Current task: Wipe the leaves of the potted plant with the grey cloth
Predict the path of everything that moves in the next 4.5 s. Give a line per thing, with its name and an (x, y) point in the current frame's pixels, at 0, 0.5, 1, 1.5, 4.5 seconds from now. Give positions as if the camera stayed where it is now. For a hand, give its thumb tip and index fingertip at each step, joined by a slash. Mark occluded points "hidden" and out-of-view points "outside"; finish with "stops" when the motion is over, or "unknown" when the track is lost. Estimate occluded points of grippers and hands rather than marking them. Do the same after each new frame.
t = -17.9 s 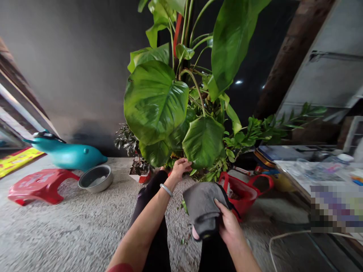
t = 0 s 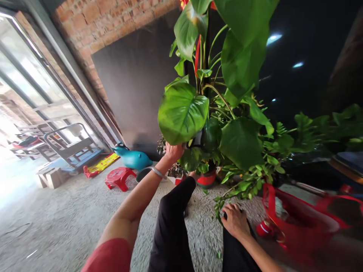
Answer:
grey cloth with black trim: (194, 141) (175, 142) (188, 170) (203, 205) (236, 203)
left hand: (184, 150)/(187, 149) (170, 136)/(171, 133) (159, 137)/(161, 134) (195, 195)/(205, 193) (219, 188)/(232, 187)
right hand: (226, 215)/(223, 213) (231, 216)/(228, 215) (237, 215)/(235, 216) stops

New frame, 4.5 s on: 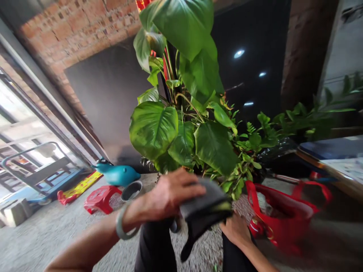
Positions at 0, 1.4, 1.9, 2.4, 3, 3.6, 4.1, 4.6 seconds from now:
grey cloth with black trim: (205, 208) (170, 159) (176, 182) (185, 215) (204, 178) (183, 156) (187, 209) (193, 201)
left hand: (190, 195)/(201, 192) (158, 162)/(162, 158) unknown
right hand: (225, 221)/(223, 221) (224, 219)/(224, 222) (225, 221)/(224, 223) (227, 168)/(228, 169) unknown

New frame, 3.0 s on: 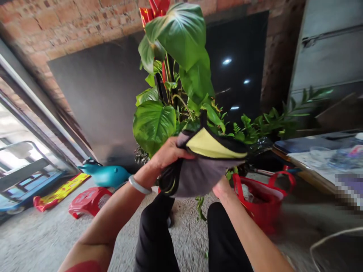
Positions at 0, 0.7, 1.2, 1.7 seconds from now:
grey cloth with black trim: (201, 162) (185, 144) (187, 188) (191, 184)
left hand: (195, 150)/(196, 145) (173, 139)/(178, 129) (181, 176)/(189, 173) (182, 176)/(191, 169)

